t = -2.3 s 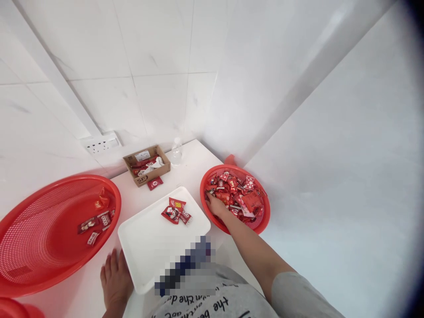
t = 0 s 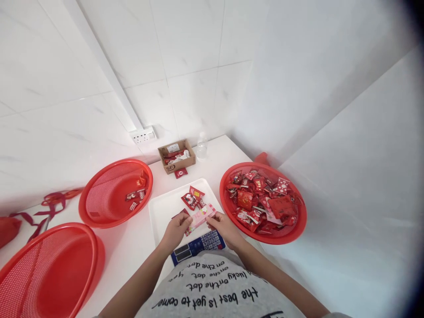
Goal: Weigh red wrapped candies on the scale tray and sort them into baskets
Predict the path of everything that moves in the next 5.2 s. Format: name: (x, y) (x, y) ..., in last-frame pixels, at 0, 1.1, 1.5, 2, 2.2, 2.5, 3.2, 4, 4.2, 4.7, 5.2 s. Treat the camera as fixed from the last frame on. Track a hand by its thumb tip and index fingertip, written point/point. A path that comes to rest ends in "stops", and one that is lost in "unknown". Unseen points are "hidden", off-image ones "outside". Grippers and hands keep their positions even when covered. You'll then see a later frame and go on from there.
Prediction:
long pink candy packet: (201, 217) (197, 217) (194, 225) (195, 221) (198, 213) (200, 213) (198, 217) (172, 219) (142, 198) (132, 182) (136, 180)
dark red cartoon candy packet: (180, 215) (179, 219) (179, 221) (174, 219) (181, 219) (184, 223) hidden hidden hidden hidden hidden
left hand: (192, 217)/(191, 224) (186, 218)/(185, 205) (178, 226)/(179, 216) (179, 219)/(177, 210) (179, 220)/(177, 210) (184, 224)/(185, 216) (158, 202)/(164, 200) (170, 212)/(172, 215) (146, 197)/(146, 196) (139, 182)/(135, 181) (140, 184)/(135, 182)
right hand: (205, 217)/(207, 221) (205, 222)/(200, 208) (206, 225)/(199, 220) (203, 223)/(199, 220) (202, 218)/(203, 216) (201, 218)/(204, 215) (198, 221)/(198, 217) (195, 226)/(194, 223) (205, 218)/(205, 216) (224, 203)/(224, 203) (225, 201)/(225, 202)

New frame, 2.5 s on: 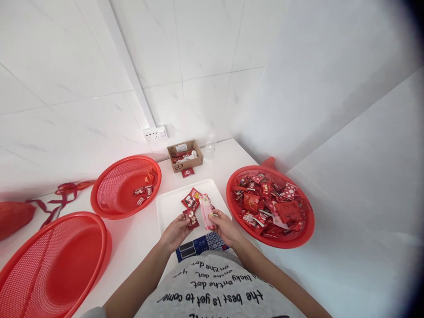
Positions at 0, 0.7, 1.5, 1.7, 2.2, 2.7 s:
long pink candy packet: (207, 212) (205, 215) (179, 215) (151, 193) (141, 178) (144, 176)
left hand: (191, 220)/(192, 213) (167, 197)/(173, 196) (179, 207)/(180, 210) (156, 192)/(155, 191) (147, 178)/(144, 177) (148, 180)/(144, 178)
right hand: (208, 215)/(211, 213) (206, 218)/(205, 214) (202, 222)/(201, 221) (212, 216)/(211, 214) (231, 203)/(231, 203) (232, 202)/(231, 203)

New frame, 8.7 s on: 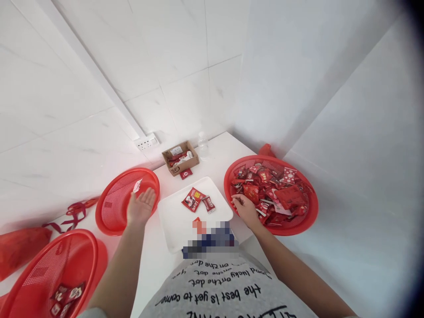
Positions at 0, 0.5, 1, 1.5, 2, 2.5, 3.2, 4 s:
red LOVE candy packet: (193, 200) (193, 200) (193, 200) (184, 199) (142, 197) stops
small red candy bar with white lettering: (209, 204) (209, 204) (209, 204) (209, 204) (209, 204) (208, 208) (174, 213) (127, 219)
small orange-red candy: (198, 225) (200, 224) (146, 186) stops
left hand: (141, 193)/(149, 188) (199, 227)/(204, 223) (177, 196)/(172, 186) (181, 207)/(179, 194) (185, 211)/(188, 198) (204, 213)/(209, 206) (148, 200)/(148, 199) (163, 202)/(157, 196)

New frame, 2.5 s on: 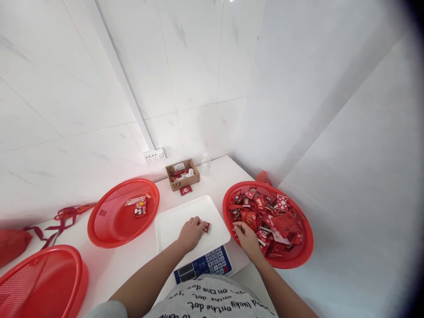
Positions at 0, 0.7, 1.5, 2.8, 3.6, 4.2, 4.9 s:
small red candy bar with white lettering: (206, 227) (170, 227) (124, 228) stops
left hand: (203, 231)/(207, 225) (150, 210)/(149, 209) (165, 213)/(159, 208) (172, 221)/(168, 217) (183, 224)/(181, 221) (185, 229)/(182, 226) (187, 229)/(186, 227)
right hand: (236, 226)/(232, 225) (236, 226)/(233, 224) (234, 227)/(235, 215) (231, 217)/(234, 210) (234, 225)/(232, 222) (234, 227)/(232, 227) (246, 245)/(243, 242)

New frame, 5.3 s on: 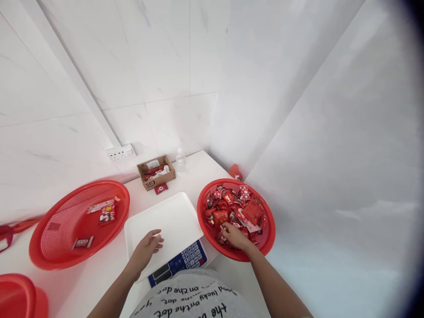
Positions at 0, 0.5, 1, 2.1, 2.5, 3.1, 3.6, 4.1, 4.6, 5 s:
dark red cartoon candy packet: hidden (187, 242) (159, 230) (175, 217) stops
red and white candy packet: hidden (189, 229) (176, 231) (242, 234) (242, 234) (242, 234) hidden hidden hidden hidden
red candy packet with yellow lettering: hidden hidden hidden hidden hidden hidden hidden hidden (227, 217) (214, 216)
left hand: (161, 234)/(162, 232) (186, 238)/(187, 235) (158, 234)/(154, 228) (181, 238)/(183, 223) stops
right hand: (223, 231)/(220, 231) (190, 232)/(189, 229) (177, 240)/(178, 218) (214, 244)/(211, 232) (229, 255)/(221, 238) (216, 226)/(209, 221) (219, 217)/(220, 205) (217, 225)/(213, 214) (220, 228)/(217, 227) (213, 216)/(211, 213)

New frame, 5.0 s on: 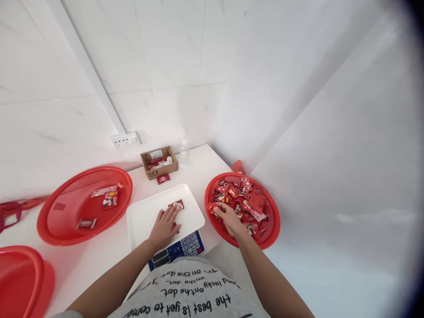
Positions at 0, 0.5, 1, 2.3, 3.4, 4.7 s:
dark red cartoon candy packet: (176, 205) (176, 205) (172, 205) (154, 215) stops
red candy packet with yellow lettering: (215, 208) (183, 213) (185, 214) (173, 220) (170, 217) (170, 217)
left hand: (179, 225)/(180, 209) (170, 225)/(168, 210) (185, 227)/(187, 212) (175, 209)/(179, 207) (178, 233)/(183, 226) (177, 237)/(182, 231)
right hand: (214, 209)/(212, 206) (196, 214)/(194, 208) (221, 224)/(218, 220) (218, 222)/(215, 220) (218, 203)/(217, 193) (228, 207)/(224, 211)

